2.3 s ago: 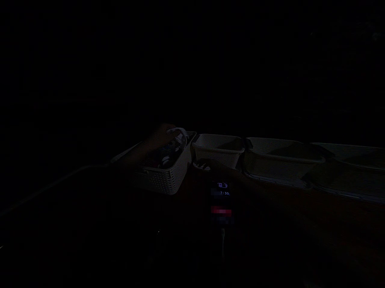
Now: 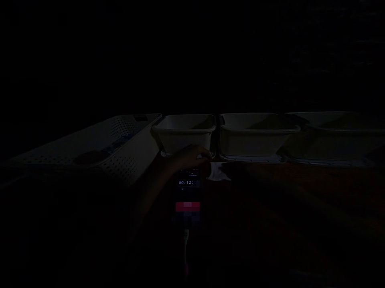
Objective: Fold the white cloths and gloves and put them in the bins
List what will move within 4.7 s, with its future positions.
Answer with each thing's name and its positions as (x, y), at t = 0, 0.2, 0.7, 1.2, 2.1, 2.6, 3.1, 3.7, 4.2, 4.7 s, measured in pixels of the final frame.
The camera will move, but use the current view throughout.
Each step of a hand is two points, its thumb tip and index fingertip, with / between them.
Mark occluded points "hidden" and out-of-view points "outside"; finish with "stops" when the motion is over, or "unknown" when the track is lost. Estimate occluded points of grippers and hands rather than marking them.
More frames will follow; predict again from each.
left hand: (208, 159)/(212, 160) (208, 163)/(213, 163) (201, 167)/(214, 172) (202, 167)/(214, 171) (202, 166)/(213, 171) (200, 167)/(213, 171) (201, 166)/(213, 171) (201, 167)/(212, 171) (205, 167)/(216, 171) (204, 171)/(216, 179)

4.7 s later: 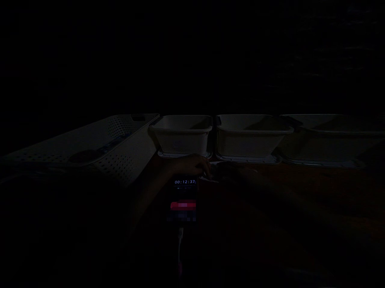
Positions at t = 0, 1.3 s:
right hand: (224, 179)/(214, 170) (239, 177)/(230, 173)

